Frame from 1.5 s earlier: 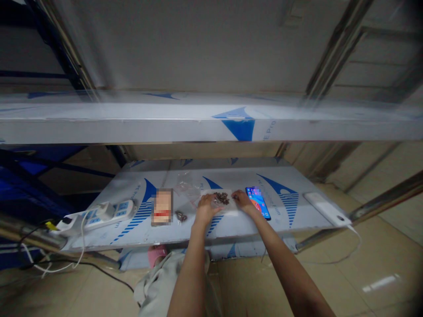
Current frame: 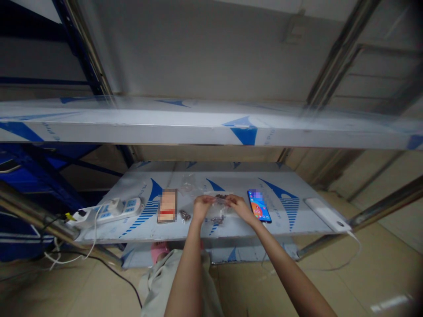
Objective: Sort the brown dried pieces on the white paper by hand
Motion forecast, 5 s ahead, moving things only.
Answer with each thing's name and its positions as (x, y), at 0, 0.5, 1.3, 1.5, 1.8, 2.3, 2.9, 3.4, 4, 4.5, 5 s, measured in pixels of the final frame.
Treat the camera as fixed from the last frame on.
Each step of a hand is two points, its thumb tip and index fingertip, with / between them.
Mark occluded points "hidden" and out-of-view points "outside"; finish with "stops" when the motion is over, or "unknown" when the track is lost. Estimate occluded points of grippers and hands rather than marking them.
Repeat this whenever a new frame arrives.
small clear plastic bag: (217, 208) (217, 209) (214, 207) (212, 205) (198, 207) (192, 207) (183, 209) (185, 215) stops
small clear plastic bag: hidden hidden hidden hidden hidden hidden (198, 196) (217, 203) (224, 206) (225, 210) (226, 210)
left hand: (215, 201)/(215, 200) (212, 201)/(214, 201) (213, 203)/(215, 203) (211, 201)/(212, 196) (193, 203)/(191, 201) (190, 207)/(191, 207) (191, 208)/(191, 207) (217, 203)/(218, 203) (222, 204)/(224, 206) (227, 208)/(225, 210) (222, 205)/(223, 208)
right hand: (227, 201)/(226, 204) (226, 203)/(223, 201) (216, 203)/(217, 204) (216, 197)/(215, 197) (203, 198)/(203, 198) (200, 198)/(200, 199) (202, 191)/(201, 193) (219, 196)/(218, 197) (226, 201)/(226, 201) (224, 205)/(222, 204) (229, 205)/(227, 207)

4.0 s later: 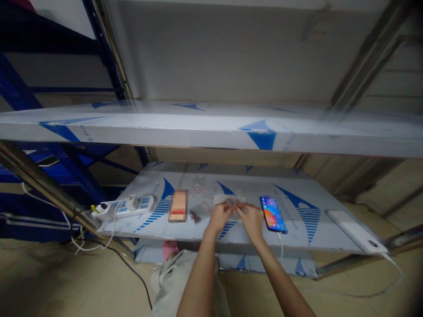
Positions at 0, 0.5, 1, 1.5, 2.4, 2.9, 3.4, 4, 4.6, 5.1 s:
left hand: (233, 208)/(235, 210) (238, 213)/(236, 214) (233, 209)/(234, 213) (239, 217)/(238, 206) (235, 218)/(233, 203) stops
right hand: (238, 206)/(237, 205) (235, 210)/(233, 208) (240, 210)/(238, 211) (237, 215)/(234, 214) (243, 207)/(242, 206) (244, 210)/(240, 208) (234, 206)/(234, 205) (243, 211)/(242, 211) (243, 208)/(243, 208) (240, 202)/(238, 203)

